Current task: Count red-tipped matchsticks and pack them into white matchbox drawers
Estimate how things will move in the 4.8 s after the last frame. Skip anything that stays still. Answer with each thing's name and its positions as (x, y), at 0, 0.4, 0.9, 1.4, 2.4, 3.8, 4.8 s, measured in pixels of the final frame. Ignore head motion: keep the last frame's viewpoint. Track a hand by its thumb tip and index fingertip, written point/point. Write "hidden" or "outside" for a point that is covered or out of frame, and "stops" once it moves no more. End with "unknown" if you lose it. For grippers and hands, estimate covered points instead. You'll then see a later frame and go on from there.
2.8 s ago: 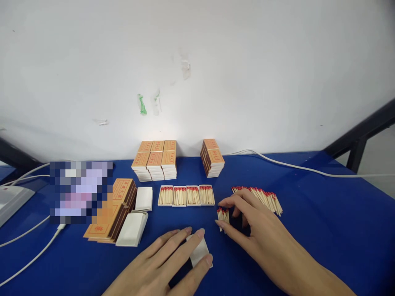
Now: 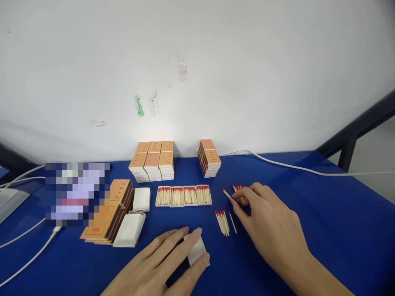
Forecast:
red-tipped matchstick: (228, 196) (235, 211) (230, 220) hidden hidden hidden hidden
pinch of red-tipped matchsticks: hidden hidden hidden (237, 193) (228, 202) (228, 212) (228, 211)
right hand: (235, 197)/(237, 204) (243, 216)/(247, 224) (236, 226)/(239, 236) (240, 196)/(240, 197) (234, 205)/(235, 213) (234, 215)/(240, 229) (234, 213)/(242, 227)

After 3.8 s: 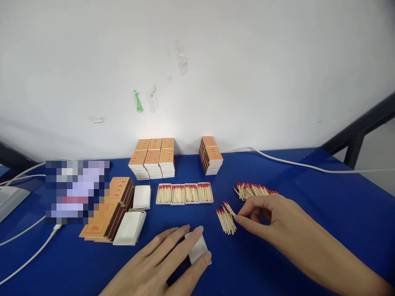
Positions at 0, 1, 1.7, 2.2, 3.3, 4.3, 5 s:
pinch of red-tipped matchsticks: hidden hidden hidden hidden hidden (235, 194) (244, 201)
left hand: (184, 270)/(210, 255) (187, 278)/(210, 257) (184, 274)/(210, 257) (185, 273)/(210, 256) (184, 274)/(210, 255) (186, 279)/(210, 258) (184, 276)/(210, 257)
right hand: (236, 213)/(242, 227) (236, 211)/(244, 225) (237, 203)/(248, 220) (243, 210)/(245, 219) (218, 212)/(236, 219) (244, 195)/(250, 203) (249, 193)/(251, 202)

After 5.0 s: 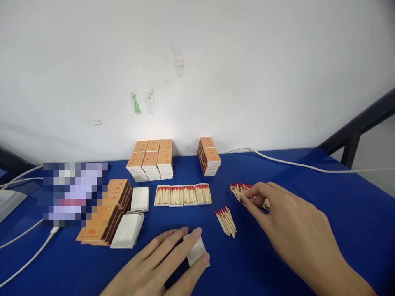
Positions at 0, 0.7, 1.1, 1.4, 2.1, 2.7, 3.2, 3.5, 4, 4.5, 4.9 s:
pinch of red-tipped matchsticks: (243, 202) (231, 211) (231, 216) (231, 217) (228, 209) hidden hidden hidden hidden hidden hidden
red-tipped matchstick: hidden hidden hidden hidden hidden hidden (245, 209) (246, 207) (228, 208) hidden hidden
right hand: (247, 194)/(250, 203) (236, 215)/(241, 224) (239, 219)/(244, 229) (238, 219)/(244, 230) (231, 208)/(245, 221) (229, 208)/(241, 218) (251, 208)/(256, 217) (252, 208)/(255, 214) (235, 207)/(241, 218) (237, 195)/(239, 197) (238, 200)/(240, 209)

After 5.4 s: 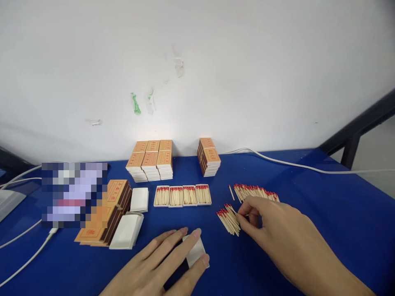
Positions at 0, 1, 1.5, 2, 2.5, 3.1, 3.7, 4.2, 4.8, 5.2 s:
red-tipped matchstick: (231, 192) (231, 192) (230, 194) (236, 208) (231, 214) hidden hidden hidden hidden hidden
pinch of red-tipped matchsticks: hidden hidden hidden hidden hidden (238, 191) (234, 195) (232, 208) (231, 210) hidden
right hand: (241, 214)/(244, 224) (238, 188)/(239, 197) (238, 195)/(238, 201) (244, 211)/(243, 217) (238, 216)/(238, 220) (244, 193)/(247, 203) (242, 198)/(245, 208) (241, 211)/(241, 216) (237, 210)/(238, 217) (242, 198)/(242, 203)

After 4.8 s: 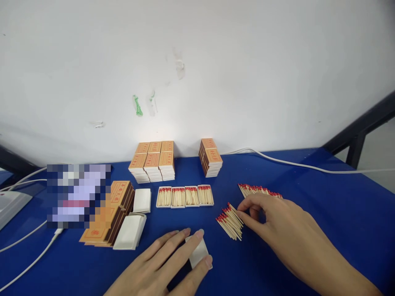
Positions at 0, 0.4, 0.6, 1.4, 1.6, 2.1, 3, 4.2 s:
pinch of red-tipped matchsticks: hidden hidden (242, 191) (238, 190) (235, 192) (238, 204) (239, 211) (235, 209)
right hand: (240, 210)/(241, 217) (245, 199)/(245, 203) (249, 194)/(252, 202) (248, 197)/(246, 201) (247, 197)/(246, 201) (246, 209)/(247, 216) (245, 210)/(249, 221) (238, 208)/(242, 220)

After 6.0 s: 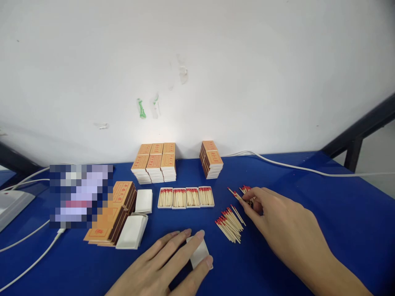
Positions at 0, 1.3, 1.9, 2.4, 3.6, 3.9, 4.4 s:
pinch of red-tipped matchsticks: (237, 197) (234, 212) (228, 215) (231, 213) hidden hidden hidden
red-tipped matchstick: hidden (234, 196) (234, 196) (234, 196) (234, 196) (241, 201) (236, 201)
right hand: (243, 200)/(247, 207) (235, 214)/(244, 223) (234, 214)/(243, 224) (236, 212)/(243, 222) (258, 207)/(255, 213) (258, 211)/(255, 218) (245, 203)/(243, 209)

